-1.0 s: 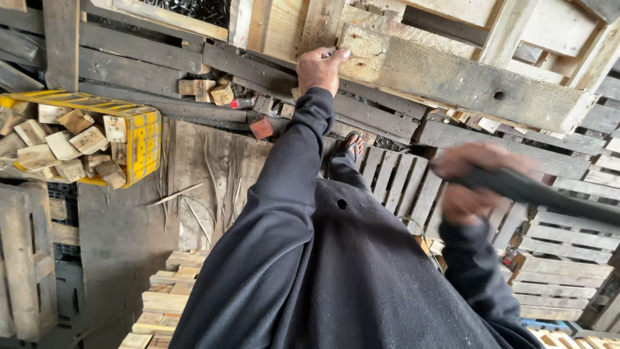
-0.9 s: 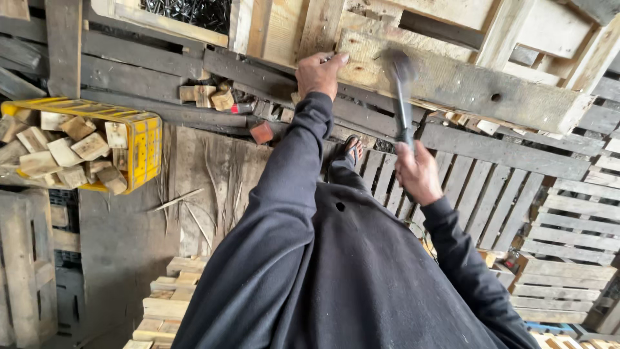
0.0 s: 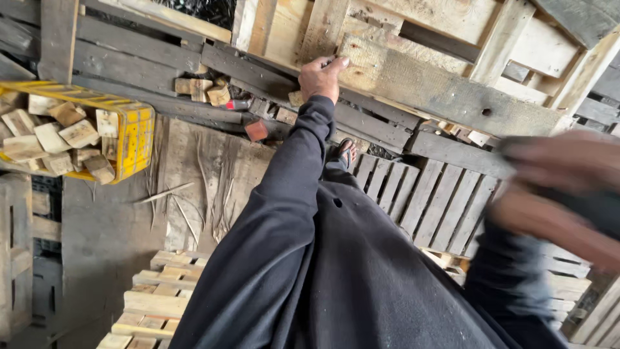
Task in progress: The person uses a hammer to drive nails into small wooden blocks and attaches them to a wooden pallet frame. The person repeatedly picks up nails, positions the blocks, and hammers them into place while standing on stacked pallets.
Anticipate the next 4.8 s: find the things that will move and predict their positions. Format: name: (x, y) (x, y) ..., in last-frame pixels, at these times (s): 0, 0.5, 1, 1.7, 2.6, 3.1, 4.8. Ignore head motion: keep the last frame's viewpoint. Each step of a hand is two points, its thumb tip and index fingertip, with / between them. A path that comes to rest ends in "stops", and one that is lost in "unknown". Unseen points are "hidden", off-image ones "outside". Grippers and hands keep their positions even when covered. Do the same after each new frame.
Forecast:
claw hammer with black handle: (583, 202) (408, 109) (394, 119) (394, 136) (391, 140) (409, 136) (376, 117)
handful of nails: hidden (331, 71) (347, 74) (325, 91) (339, 73) hidden hidden
left hand: (346, 59)/(336, 59) (332, 45)/(335, 57) (344, 48)/(357, 50) (333, 68)/(332, 73) (363, 83)/(366, 76) (350, 60)/(353, 58) (322, 39)/(324, 45)
right hand: (524, 177)/(513, 157) (402, 144)/(398, 154) (388, 148)/(385, 158) (383, 164)/(375, 174) (377, 177)/(372, 183) (385, 181)/(376, 180) (379, 154)/(380, 159)

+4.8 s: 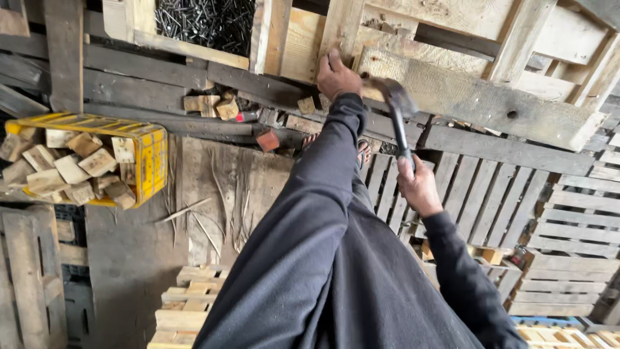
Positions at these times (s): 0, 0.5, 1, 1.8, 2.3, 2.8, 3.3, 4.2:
claw hammer with black handle: (398, 124) (400, 127) (417, 84) outside outside hidden hidden hidden
weathered wooden plank with blocks: (475, 99) (475, 99) (475, 99) (475, 99) (433, 82) (283, 244) (269, 334) outside
left hand: (332, 47)/(334, 51) (330, 48)/(327, 54) (319, 53)/(314, 49) (305, 47)/(301, 50) (329, 111)/(349, 112) (242, 267)/(266, 256) outside outside/(248, 340)
right hand: (405, 162)/(405, 166) (410, 168)/(414, 159) (429, 130)/(433, 136) (500, 70)/(502, 65) (493, 64)/(492, 63) (322, 182)/(316, 177) (257, 267)/(257, 254) (179, 293)/(161, 269)

